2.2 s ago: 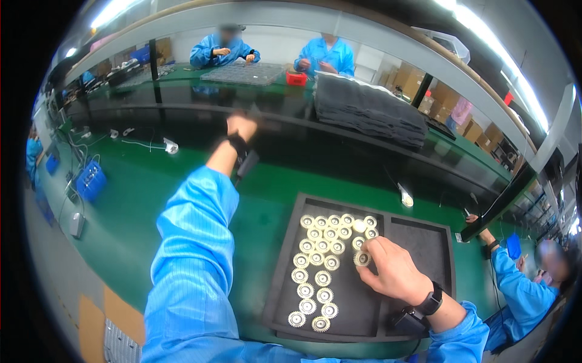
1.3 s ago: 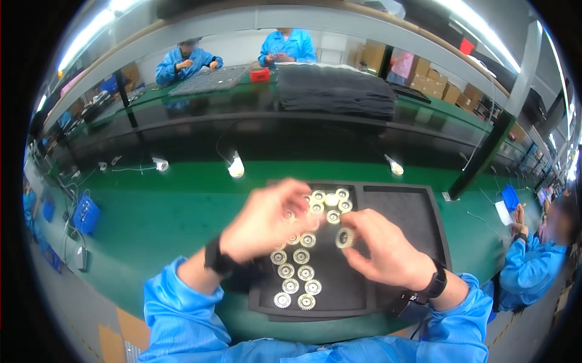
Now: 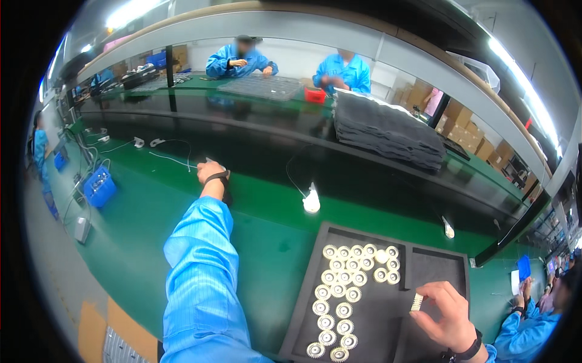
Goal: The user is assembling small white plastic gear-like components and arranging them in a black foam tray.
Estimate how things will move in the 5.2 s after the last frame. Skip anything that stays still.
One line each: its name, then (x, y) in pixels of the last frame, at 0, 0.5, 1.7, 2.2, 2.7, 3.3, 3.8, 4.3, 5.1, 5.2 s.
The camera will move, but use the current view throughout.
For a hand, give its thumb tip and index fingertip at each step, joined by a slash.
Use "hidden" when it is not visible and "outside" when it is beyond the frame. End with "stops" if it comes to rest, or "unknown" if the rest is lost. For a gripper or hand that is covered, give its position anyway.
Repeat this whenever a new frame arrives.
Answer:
white plastic housing with wire: (208, 162) (265, 174) (393, 318) (391, 315) (358, 234) (269, 131) (277, 183) (309, 188) stops
cream plastic gear: (416, 303) (405, 289) (394, 311) (385, 313) (346, 235) (266, 136) (285, 161) (307, 191) stops
left hand: (227, 169)/(209, 168) (269, 186)/(259, 166) (388, 329)/(390, 294) (388, 331)/(396, 298) (357, 245)/(355, 227) (269, 132)/(268, 120) (276, 180)/(266, 171) (279, 316)/(277, 301) (203, 174)/(195, 163) (207, 168)/(201, 154)
right hand: (414, 314)/(420, 294) (405, 300)/(409, 277) (398, 323)/(400, 301) (392, 325)/(397, 310) (391, 319)/(391, 303) outside/(366, 361) outside/(361, 362) (360, 344)/(346, 337) (345, 349)/(345, 334) (352, 350)/(357, 331)

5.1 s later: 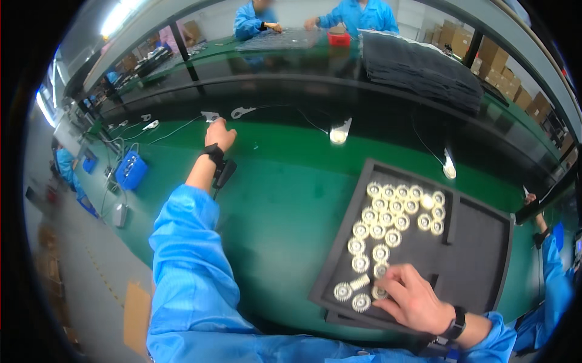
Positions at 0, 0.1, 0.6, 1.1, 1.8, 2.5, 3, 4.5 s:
white plastic housing with wire: (240, 112) (240, 112) (254, 107) (211, 98) (421, 212) (412, 237) (349, 121) (362, 123)
white plastic housing with wire: (210, 116) (210, 116) (210, 116) (210, 116) (210, 116) (210, 116) (210, 116) (266, 125)
cream plastic gear: (379, 292) (390, 286) (443, 269) (474, 211) (447, 209) (435, 234) hidden (357, 124)
cream plastic gear: (381, 270) (381, 270) (381, 270) (381, 270) (381, 270) (381, 270) (381, 270) (405, 218)
left hand: (233, 131)/(224, 122) (236, 124)/(229, 112) (250, 128)/(250, 114) (226, 120)/(216, 123) (394, 184)/(418, 204) (429, 224)/(413, 227) (339, 116)/(342, 112) (269, 133)/(272, 132)
right hand: (382, 304)/(384, 287) (389, 306)/(395, 285) (435, 308)/(439, 286) (459, 251)/(450, 220) (439, 239)/(442, 197) (431, 261)/(435, 217) (416, 241)/(415, 225) (397, 237)/(403, 211)

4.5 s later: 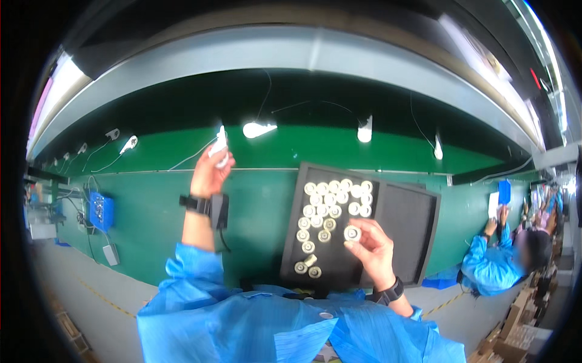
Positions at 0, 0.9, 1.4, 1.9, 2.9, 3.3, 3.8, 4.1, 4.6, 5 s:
white plastic housing with wire: (219, 150) (258, 225) (135, 215) (304, 237) (329, 252) (320, 244) (238, 145) (218, 119) (231, 134) (231, 134)
white plastic housing with wire: (130, 143) (130, 143) (130, 143) (130, 143) (130, 143) (130, 143) (130, 143) (130, 143) (158, 144) (172, 145)
cream plastic gear: (352, 233) (355, 237) (353, 233) (353, 246) (339, 250) (323, 257) (241, 151) (220, 120) (231, 138) (231, 138)
left hand: (223, 149)/(225, 143) (233, 214)/(253, 186) (117, 220)/(131, 183) (276, 214)/(310, 202) (325, 263)/(328, 227) (314, 257)/(323, 228) (196, 81)/(202, 75) (214, 111)/(218, 107) (190, 145)/(178, 128) (189, 145)/(179, 134)
right hand: (347, 244)/(352, 223) (351, 248)/(360, 228) (353, 241)/(350, 221) (355, 261)/(356, 233) (340, 265)/(342, 243) (327, 268)/(328, 247) (309, 247)/(308, 233) (314, 248)/(314, 235) (321, 252)/(323, 238) (324, 254)/(326, 239)

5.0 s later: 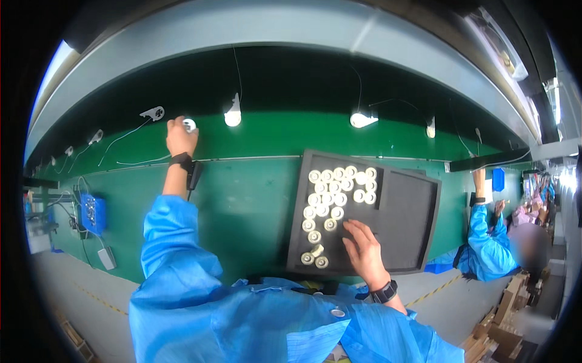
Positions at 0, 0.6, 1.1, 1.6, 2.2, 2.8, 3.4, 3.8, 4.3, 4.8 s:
white plastic housing with wire: (187, 125) (292, 235) (359, 238) (361, 244) (359, 250) (356, 214) (477, 242) (433, 219) (434, 210) (434, 210)
white plastic housing with wire: (154, 113) (154, 113) (154, 113) (154, 113) (154, 113) (154, 113) (200, 109) (217, 119) (245, 167) (218, 226)
cream plastic gear: (337, 213) (337, 216) (372, 220) (364, 232) (360, 241) (441, 241) (475, 239) (432, 216) hidden hidden
cream plastic gear: (359, 196) (359, 196) (359, 196) (359, 196) (359, 196) (359, 196) (359, 196) (359, 196) (359, 196) (349, 203)
left hand: (195, 128)/(184, 117) (261, 201)/(284, 194) (340, 226)/(357, 204) (347, 234)/(351, 220) (352, 245)/(353, 226) (356, 224)/(352, 199) (214, 120)/(212, 102) (213, 129)/(211, 112) (243, 161)/(241, 157) (200, 200)/(224, 179)
right hand: (347, 241)/(348, 225) (341, 223)/(340, 209) (373, 228)/(371, 206) (363, 244)/(365, 221) (359, 251)/(364, 230) (355, 234)/(342, 209) (476, 255)/(481, 244) (430, 228)/(436, 221) (415, 213)/(419, 200) (351, 212)/(351, 196)

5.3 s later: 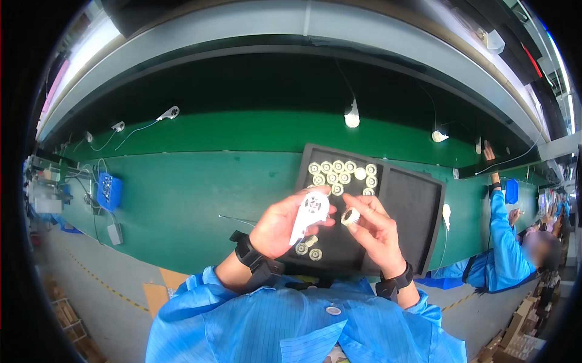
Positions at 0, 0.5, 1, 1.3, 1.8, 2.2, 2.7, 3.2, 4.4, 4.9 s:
white plastic housing with wire: (311, 212) (321, 237) (294, 247) (224, 155) (223, 121) (223, 99) (224, 76) stops
white plastic housing with wire: (169, 113) (169, 113) (169, 113) (169, 113) (169, 113) (180, 110) (193, 107) (160, 140) (251, 239) (262, 247)
cream plastic gear: (350, 217) (335, 222) (311, 229) hidden hidden hidden (228, 74) stops
cream plastic gear: (368, 192) (368, 192) (368, 192) (368, 192) (368, 192) (368, 192) (368, 192) (348, 195) (329, 216) (312, 224)
left hand: (303, 193)/(327, 191) (321, 216)/(332, 203) (316, 228)/(324, 212) (271, 166)/(297, 158) (258, 78)/(262, 73) (258, 90)/(255, 82) (200, 117)/(202, 106) (197, 143)/(198, 136) (273, 207)/(301, 203) (281, 211)/(302, 216)
right hand: (351, 226)/(347, 199) (340, 230)/(341, 205) (325, 242)/(325, 217) (300, 227)/(316, 174) (250, 256)/(244, 220) (267, 248)/(262, 225) (327, 218)/(327, 205) (345, 202)/(349, 188) (321, 230)/(326, 203) (305, 234)/(309, 212)

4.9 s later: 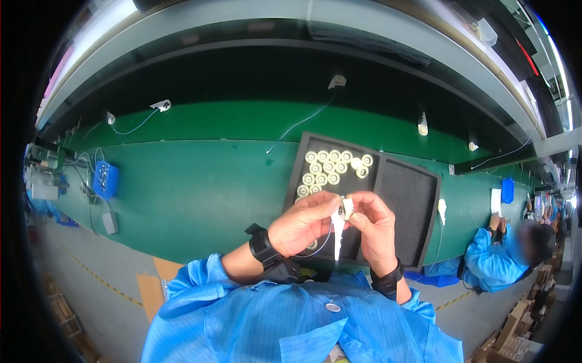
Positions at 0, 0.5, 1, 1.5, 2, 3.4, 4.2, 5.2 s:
white plastic housing with wire: (339, 221) (336, 223) (287, 184) (240, 63) hidden (277, 68) stops
white plastic housing with wire: (162, 105) (162, 105) (162, 105) (162, 105) (162, 105) (230, 178) (303, 212) (326, 226)
cream plastic gear: (348, 209) (344, 213) (295, 178) (246, 62) hidden (281, 66) stops
cream plastic gear: (320, 207) (320, 207) (320, 207) (323, 208) (326, 209) (315, 192) (334, 205) (333, 209)
left hand: (332, 196)/(345, 201) (331, 199)/(341, 204) (296, 185)/(302, 174) (244, 62)/(240, 68) (240, 89)/(239, 87) (208, 152)/(243, 126) (302, 179)/(330, 203) (322, 198)/(336, 203)
right hand: (350, 216)/(350, 198) (341, 224)/(350, 205) (346, 206)/(350, 189) (322, 224)/(320, 204) (331, 215)/(330, 203) (323, 212)/(308, 198) (337, 216)/(337, 193) (335, 220)/(335, 198)

